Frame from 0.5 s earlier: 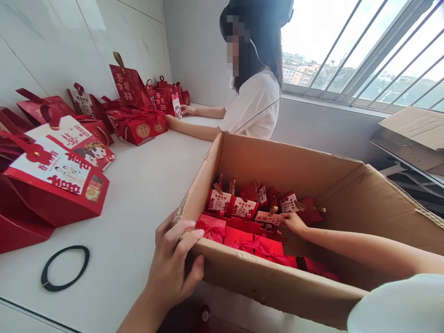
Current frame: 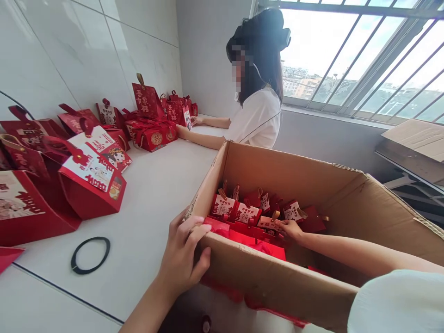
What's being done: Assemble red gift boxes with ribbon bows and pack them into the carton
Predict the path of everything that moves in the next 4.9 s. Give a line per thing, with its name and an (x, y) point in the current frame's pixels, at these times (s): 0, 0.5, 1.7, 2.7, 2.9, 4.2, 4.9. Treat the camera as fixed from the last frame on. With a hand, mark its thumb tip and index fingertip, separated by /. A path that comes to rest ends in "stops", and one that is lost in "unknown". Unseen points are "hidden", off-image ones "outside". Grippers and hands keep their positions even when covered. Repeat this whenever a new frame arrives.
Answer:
red gift box with white wedding flap and red loop: (94, 185) (94, 185) (86, 177) hidden outside outside outside
left hand: (201, 244)/(210, 229) (200, 253)/(210, 226) outside unknown

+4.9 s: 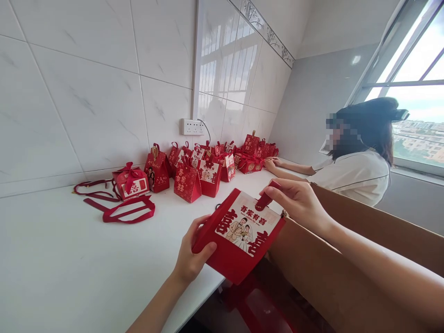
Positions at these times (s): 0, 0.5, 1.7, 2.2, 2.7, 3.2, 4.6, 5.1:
red gift box with white wedding flap and red loop: (239, 235) (244, 243) (395, 231) (435, 259) outside outside (399, 324) hidden
left hand: (216, 240)/(212, 219) (214, 245)/(217, 222) (241, 247)/(241, 231) (285, 228)/(290, 213) (280, 230)/(287, 215) (279, 229)/(290, 215) (277, 232)/(289, 219) (262, 248)/(275, 221)
right hand: (263, 187)/(262, 204) (269, 183)/(263, 203) outside/(438, 182) outside outside (414, 324)/(418, 330) (397, 316)/(396, 313) unknown

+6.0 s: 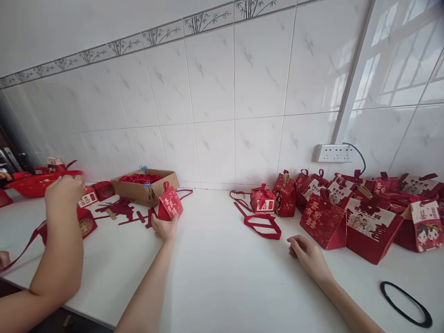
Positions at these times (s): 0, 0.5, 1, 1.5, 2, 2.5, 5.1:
red floral gift box with gold characters: (170, 204) (186, 208) (298, 230) (291, 234) (309, 255) (310, 255) hidden
left hand: (176, 213)/(153, 213) (188, 214)/(175, 211) (280, 232)/(274, 222) (272, 232)/(269, 228) (289, 249)/(283, 245) (292, 257)/(283, 244) unknown
right hand: (289, 240)/(288, 245) (289, 237)/(287, 245) (306, 231)/(300, 220) (297, 239)/(295, 227) (330, 223)/(330, 240) (325, 231)/(323, 233) unknown

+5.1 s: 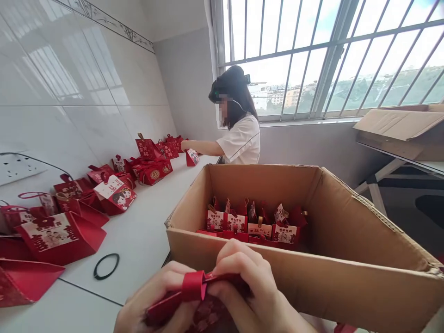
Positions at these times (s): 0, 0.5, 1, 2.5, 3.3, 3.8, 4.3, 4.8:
red floral gift box with gold characters: (205, 310) (247, 227) (277, 210) (289, 202) (264, 227) (262, 230) (273, 229) (314, 189)
right hand: (212, 279)/(212, 280) (281, 313)/(267, 277) (305, 238)/(301, 226) (298, 180)/(296, 184) (272, 212)/(270, 217) (267, 214)/(267, 220) (270, 214)/(277, 214) (321, 181)/(327, 183)

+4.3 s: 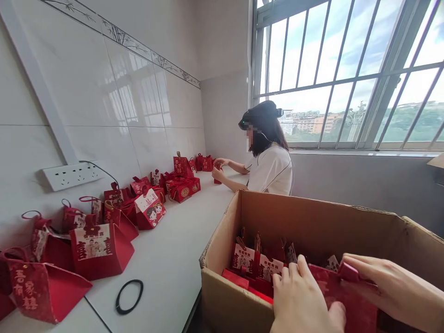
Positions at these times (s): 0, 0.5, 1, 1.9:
red floral gift box with gold characters: (345, 301) (399, 247) (418, 305) (403, 310)
left hand: (341, 304)/(301, 260) (323, 285)/(310, 282) (328, 290)/(317, 288) (332, 291)/(321, 290)
right hand: (339, 275)/(349, 277) (413, 237)/(425, 242) (418, 290)/(429, 295) (392, 285)/(389, 280)

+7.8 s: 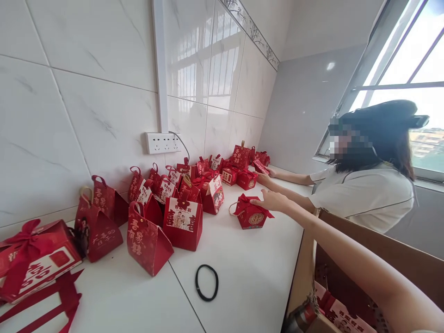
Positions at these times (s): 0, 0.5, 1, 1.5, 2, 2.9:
red gift box with ribbon bow and gold emblem: (252, 214) (252, 211) (262, 220) (235, 309) (205, 323) outside
right hand: (249, 199)/(261, 193) (247, 208)/(258, 199) (264, 239)/(271, 196) outside/(252, 264) outside/(239, 328) (225, 303)/(216, 296)

